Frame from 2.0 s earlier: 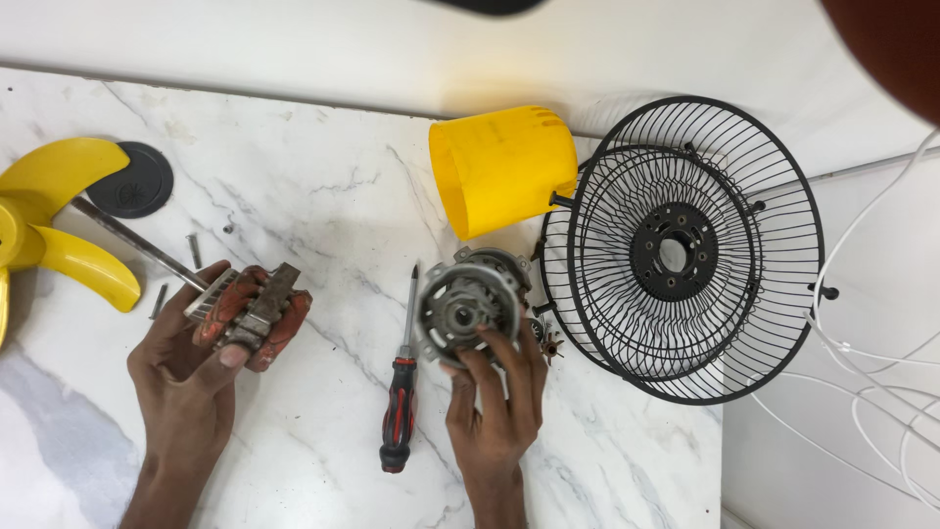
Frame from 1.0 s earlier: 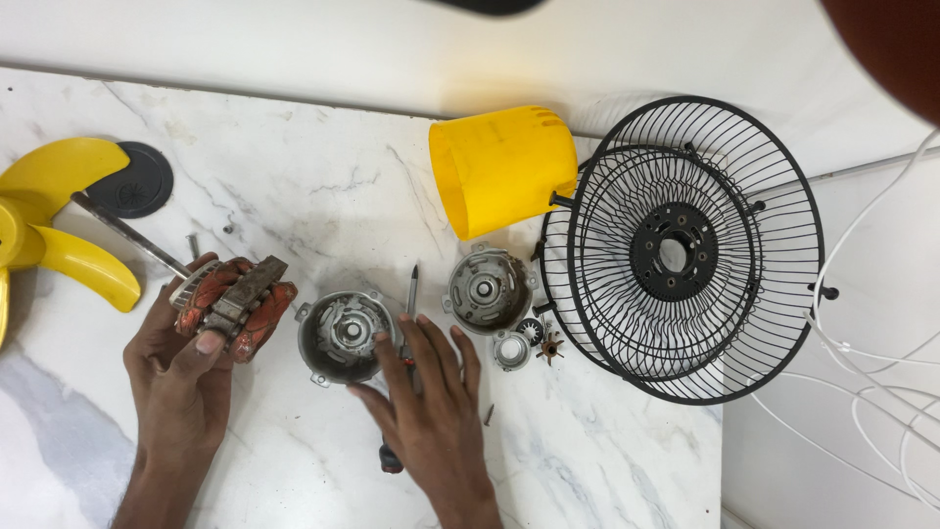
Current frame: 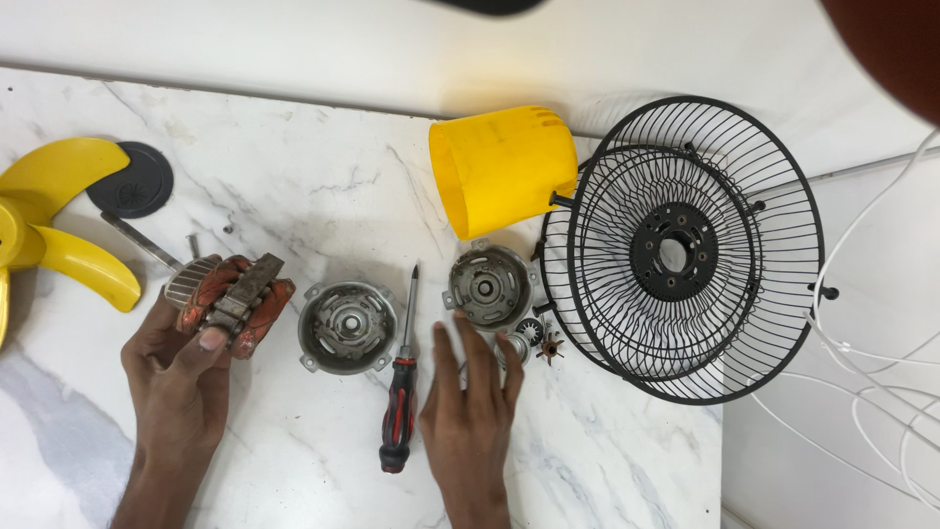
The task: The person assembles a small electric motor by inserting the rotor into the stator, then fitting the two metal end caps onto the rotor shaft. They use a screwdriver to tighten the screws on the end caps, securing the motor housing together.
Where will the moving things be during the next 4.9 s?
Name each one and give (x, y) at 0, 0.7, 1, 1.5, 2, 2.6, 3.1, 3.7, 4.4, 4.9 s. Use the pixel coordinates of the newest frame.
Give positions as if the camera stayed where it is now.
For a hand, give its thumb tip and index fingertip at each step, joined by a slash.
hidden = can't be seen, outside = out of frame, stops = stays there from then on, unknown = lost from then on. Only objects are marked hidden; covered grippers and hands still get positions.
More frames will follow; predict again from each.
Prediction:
motor stator with copper windings: (242, 300) (248, 301) (249, 300) (252, 302) (252, 302) (262, 310) (260, 302) (284, 305) (328, 341) (333, 371)
rotor with steel shaft: (191, 281) (197, 281) (197, 281) (200, 282) (201, 282) (212, 288) (201, 296) (258, 298) (312, 343) (325, 383)
metal motor end cap with bearing: (348, 326) (348, 326) (348, 326) (348, 326) (348, 326) (348, 326) (352, 338) (493, 302) (510, 290) (510, 290)
slotted metal motor end cap: (489, 287) (462, 301) (415, 326) (435, 308) (457, 312) (443, 305) stops
red and black screwdriver: (402, 389) (402, 389) (402, 389) (402, 389) (402, 389) (398, 382) (400, 363) stops
left hand: (222, 321)/(219, 269) (234, 325)/(221, 267) (236, 325)/(223, 270) (235, 329)/(220, 273) (233, 327)/(220, 275) (241, 337)/(227, 278) (257, 340)/(201, 271) (302, 337)/(245, 270) (336, 388)/(296, 290) (332, 423)/(334, 307)
right hand: (443, 363)/(443, 326) (467, 356)/(462, 343) (453, 368)/(435, 359) (444, 367)/(443, 352) (488, 339)/(486, 333) (389, 373)/(412, 358) (365, 394)/(364, 382) (494, 357)/(491, 342) (363, 399)/(380, 366) (322, 401)/(332, 380)

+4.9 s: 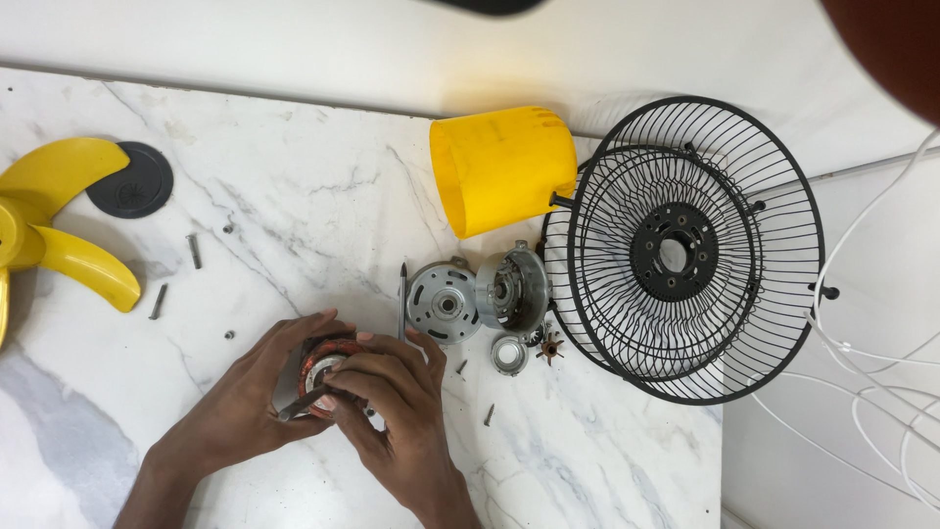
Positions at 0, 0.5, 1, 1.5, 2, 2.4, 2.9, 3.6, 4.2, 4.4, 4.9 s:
motor stator with copper windings: (332, 370) (336, 369) (323, 367) (271, 357) (303, 386) (309, 400) (310, 394) (280, 343) (302, 337) (295, 336) (294, 334)
rotor with steel shaft: (323, 382) (327, 385) (363, 398) (374, 393) (370, 396) (336, 412) (342, 402) (369, 398) (375, 390) stops
left hand: (331, 423)/(332, 306) (325, 426)/(330, 313) (327, 416)/(304, 312) (281, 413)/(251, 291) (313, 447)/(306, 328) (314, 464)/(318, 342) (317, 458)/(314, 335) (303, 385)/(235, 295) (293, 389)/(253, 273) (290, 387)/(237, 276) (300, 389)/(246, 283)
right hand: (321, 400)/(330, 379) (331, 402)/(320, 395) (363, 414)/(386, 407) (400, 404)/(420, 388) (398, 409)/(419, 393) (337, 427)/(361, 421) (342, 417)/(373, 408) (385, 416)/(414, 402) (392, 406)/(415, 394) (400, 403)/(425, 391) (379, 400)/(399, 389)

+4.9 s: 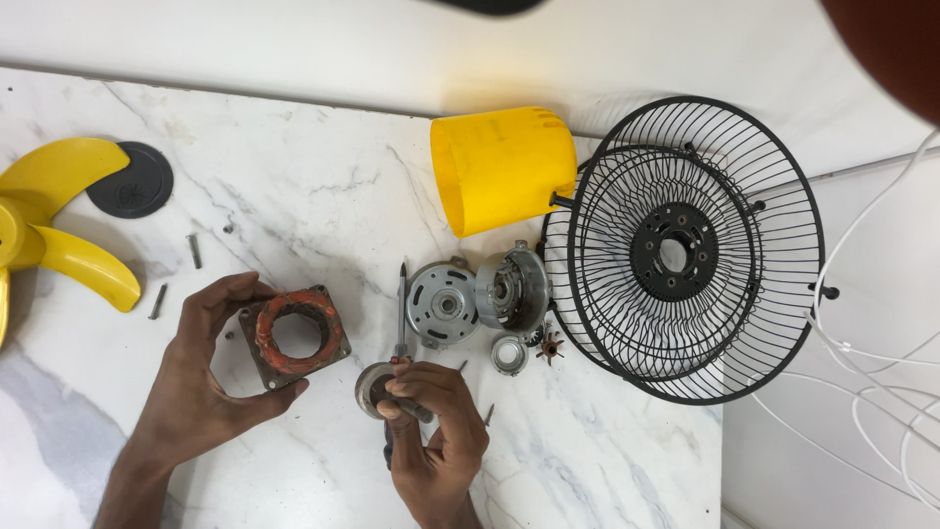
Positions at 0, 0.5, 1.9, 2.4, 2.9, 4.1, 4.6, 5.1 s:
motor stator with copper windings: (295, 334) (299, 333) (228, 337) (283, 380) (284, 388) (299, 394) (300, 389) (323, 398)
rotor with steel shaft: (382, 391) (365, 371) (355, 388) (347, 383) (347, 382) (342, 396) (335, 389) hidden
left hand: (301, 389)/(247, 282) (308, 385)/(251, 272) (217, 382)/(210, 276) (285, 439)/(285, 323) (278, 447)/(283, 331) (294, 448)/(297, 337) (296, 438)/(300, 335) (313, 438)/(329, 353)
right hand: (380, 399)/(399, 388) (330, 404)/(378, 352) (318, 421)/(353, 353) (333, 420)/(356, 348) (390, 396)/(376, 373) (356, 398)/(358, 381) (353, 399)/(345, 385) (362, 407)/(350, 394)

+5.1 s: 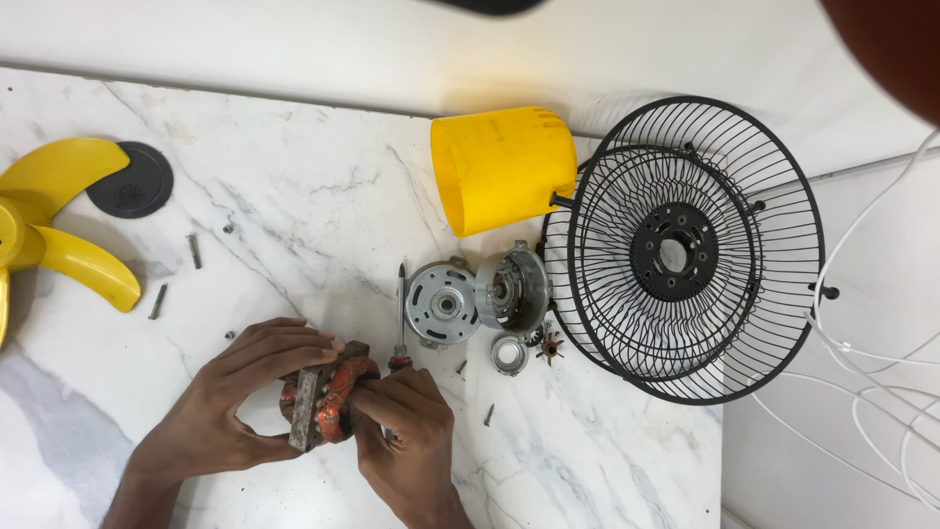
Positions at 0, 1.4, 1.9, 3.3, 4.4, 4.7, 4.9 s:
motor stator with copper windings: (323, 397) (302, 425) (322, 419) (390, 359) (393, 359) (381, 360) (381, 361)
rotor with steel shaft: hidden (305, 416) (322, 411) (358, 403) (341, 417) (332, 423) (329, 420)
left hand: (313, 437)/(329, 351) (288, 480)/(285, 348) (311, 480)/(317, 343) (358, 402)/(359, 386) (363, 405)/(356, 382) (355, 403)/(349, 384) (351, 404)/(347, 384)
right hand: (363, 406)/(351, 392) (295, 508)/(354, 350) (309, 499)/(362, 353) (398, 382)/(408, 345) (411, 373)/(401, 354) (391, 379)/(396, 347) (387, 381)/(397, 346)

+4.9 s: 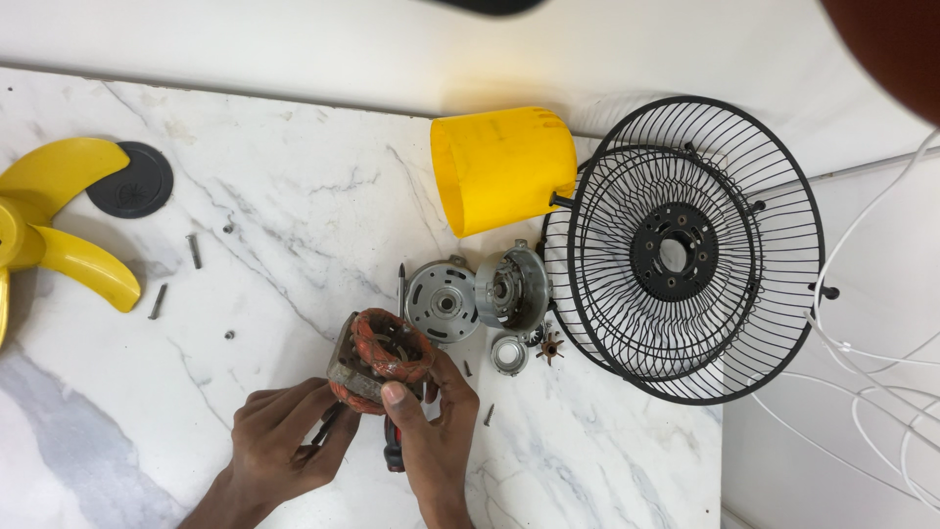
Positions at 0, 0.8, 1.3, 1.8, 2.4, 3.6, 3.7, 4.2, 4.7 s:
motor stator with copper windings: (380, 361) (395, 356) (375, 361) (358, 358) (313, 347) (311, 363) stops
rotor with steel shaft: (329, 422) (342, 412) (336, 410) (307, 392) (259, 355) (348, 372) (348, 372) (206, 327) (205, 326)
slotted metal motor end cap: (444, 303) (444, 303) (444, 303) (444, 303) (444, 303) (440, 298) (440, 298) (437, 328) (427, 354)
red and black screwdriver: (394, 442) (394, 442) (394, 442) (394, 442) (401, 384) (402, 397) stops
left hand: (351, 405)/(347, 386) (404, 426)/(318, 368) (401, 399)/(323, 352) (382, 395)/(312, 331) (304, 399)/(290, 301) (290, 389)/(301, 315) (280, 381)/(298, 319) (295, 413)/(316, 324) (291, 413)/(306, 324)
right hand: (387, 382)/(397, 347) (421, 368)/(407, 347) (393, 378)/(391, 349) (386, 390)/(395, 343) (373, 384)/(406, 351) (417, 369)/(436, 311) (420, 360)/(434, 302) (412, 371)/(434, 329) (394, 380)/(456, 327)

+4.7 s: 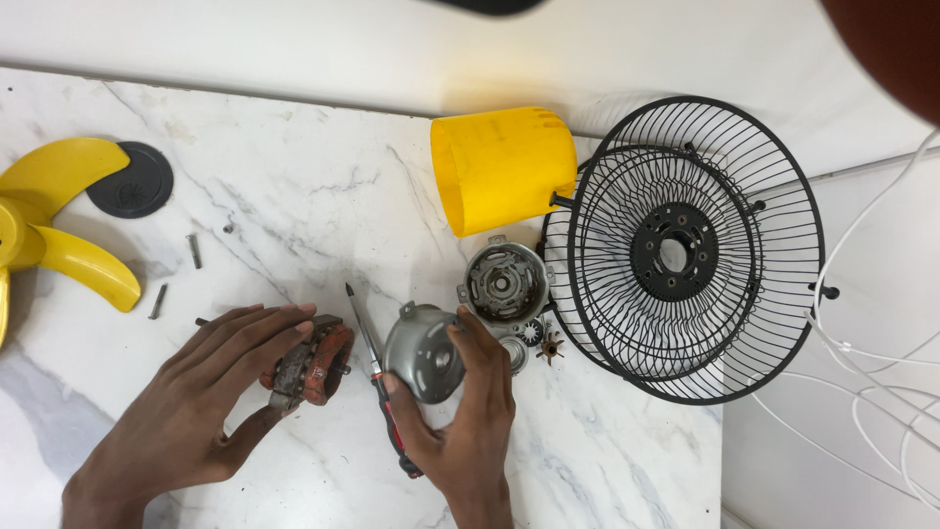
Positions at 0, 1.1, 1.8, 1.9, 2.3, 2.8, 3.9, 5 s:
rotor with steel shaft: (204, 323) (228, 371) (228, 371) (228, 371) (228, 371) (228, 371) (228, 371) hidden
slotted metal motor end cap: (426, 353) (510, 378) (436, 393) (408, 400) (344, 436) (219, 400) (154, 316) (236, 426)
small metal retainer ring: (515, 354) (515, 354) (515, 354) (515, 354) (509, 357) (498, 352) (468, 369) (327, 409)
slotted spring washer: (530, 332) (530, 332) (530, 332) (530, 332) (530, 332) (528, 335) (511, 343) (511, 343)
left hand: (290, 411)/(305, 323) (358, 434)/(407, 394) (387, 438)/(366, 368) (382, 430)/(353, 355) (337, 433)/(320, 396) (196, 381)/(200, 354) (50, 302)/(154, 255) (168, 424)/(197, 336)
right hand: (393, 379)/(455, 326) (579, 377)/(542, 346) (499, 367)/(453, 369) (466, 369)/(421, 381) (502, 346)/(511, 350) (484, 349)/(512, 330) (449, 383)/(456, 347) (342, 415)/(334, 399)

